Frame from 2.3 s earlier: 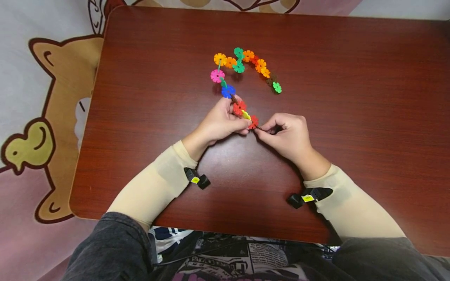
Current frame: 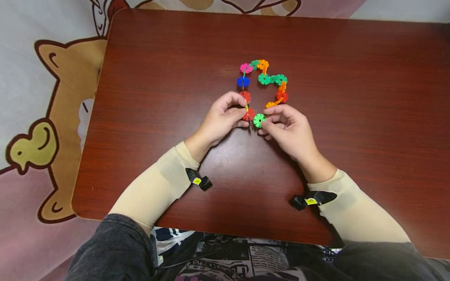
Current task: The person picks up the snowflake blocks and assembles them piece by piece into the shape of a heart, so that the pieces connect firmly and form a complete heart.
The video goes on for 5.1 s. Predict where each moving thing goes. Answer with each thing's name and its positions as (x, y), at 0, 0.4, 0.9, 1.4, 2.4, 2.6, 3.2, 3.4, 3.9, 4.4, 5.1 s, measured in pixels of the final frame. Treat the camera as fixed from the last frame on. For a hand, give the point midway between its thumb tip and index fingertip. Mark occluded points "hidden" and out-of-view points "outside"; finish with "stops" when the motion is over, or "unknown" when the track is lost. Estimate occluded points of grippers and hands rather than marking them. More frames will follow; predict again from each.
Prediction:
colorful snowflake block chain: (264, 79) (266, 80) (270, 79) (273, 76) (287, 62) (288, 62) (288, 82) (287, 83) (285, 82) (285, 81) (273, 76)
left hand: (251, 108) (255, 115) (256, 117) (254, 112) (226, 61) (233, 67) (262, 111) (263, 113) (263, 114) (264, 115) (262, 119)
right hand: (269, 118) (271, 116) (281, 119) (284, 120) (349, 76) (342, 79) (288, 124) (288, 124) (286, 128) (270, 138) (277, 139)

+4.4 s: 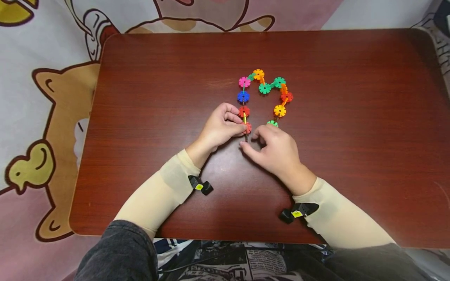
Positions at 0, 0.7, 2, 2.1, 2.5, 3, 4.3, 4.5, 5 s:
colorful snowflake block chain: (264, 88) (252, 85) (255, 83) (255, 83) (257, 83) (257, 82) (262, 89) stops
right hand: (255, 141) (262, 142) (258, 133) (258, 135) (258, 135) (289, 113) (272, 120) (272, 120) (278, 120)

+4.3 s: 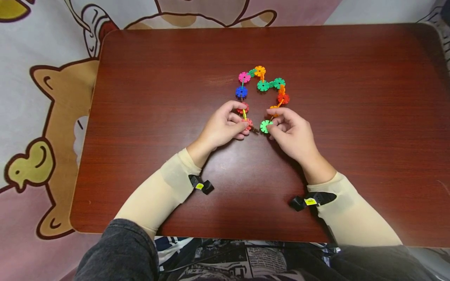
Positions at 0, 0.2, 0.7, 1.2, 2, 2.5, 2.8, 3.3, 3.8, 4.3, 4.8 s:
left hand: (254, 116) (253, 117) (248, 122) (251, 123) (249, 123) (249, 123) (250, 125) (250, 131) stops
right hand: (274, 118) (273, 118) (280, 117) (277, 121) (273, 124) (277, 122) (276, 121) (278, 120) (279, 119) (281, 119) (283, 116)

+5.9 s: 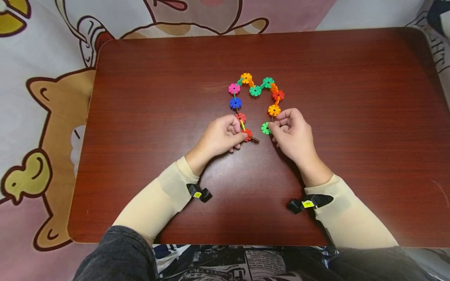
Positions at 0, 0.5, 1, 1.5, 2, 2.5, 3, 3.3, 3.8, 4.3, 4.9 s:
colorful snowflake block chain: (255, 91) (256, 90) (256, 91) (271, 83) (234, 86) (222, 93) (228, 94) (228, 92) (255, 97) (242, 107) (237, 106)
left hand: (248, 135) (247, 134) (246, 134) (265, 106) (276, 117) (268, 119) (269, 120) (270, 120) (267, 103) (263, 93) (222, 142)
right hand: (279, 121) (280, 122) (280, 122) (284, 122) (284, 120) (279, 124) (288, 126) (284, 127) (282, 127) (279, 129) (270, 133)

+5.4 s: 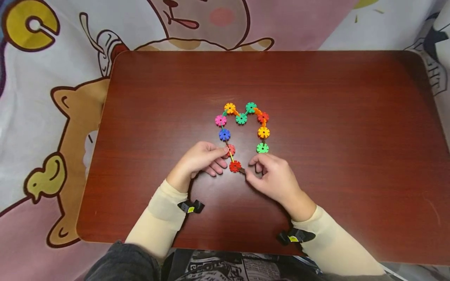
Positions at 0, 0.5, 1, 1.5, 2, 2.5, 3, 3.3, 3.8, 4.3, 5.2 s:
left hand: (233, 156) (233, 157) (234, 155) (237, 156) (240, 159) (241, 158) (240, 161) (240, 161) (242, 160) stops
right hand: (257, 167) (273, 152) (270, 158) (248, 169) (252, 165) (252, 160) (249, 165) (248, 165) (275, 139) (269, 141) (263, 148)

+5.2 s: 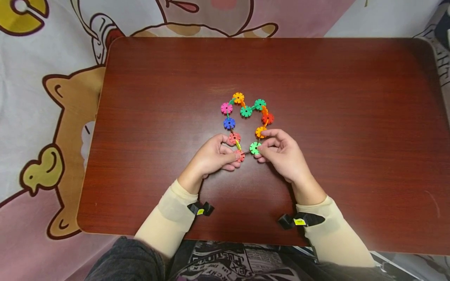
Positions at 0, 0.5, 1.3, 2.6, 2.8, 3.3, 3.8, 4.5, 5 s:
left hand: (242, 150) (243, 153) (242, 153) (241, 141) (240, 142) (244, 146) (244, 146) (247, 151) (245, 153)
right hand: (265, 141) (262, 143) (262, 143) (263, 141) (261, 144) (248, 151) (249, 158) (250, 161) (252, 157)

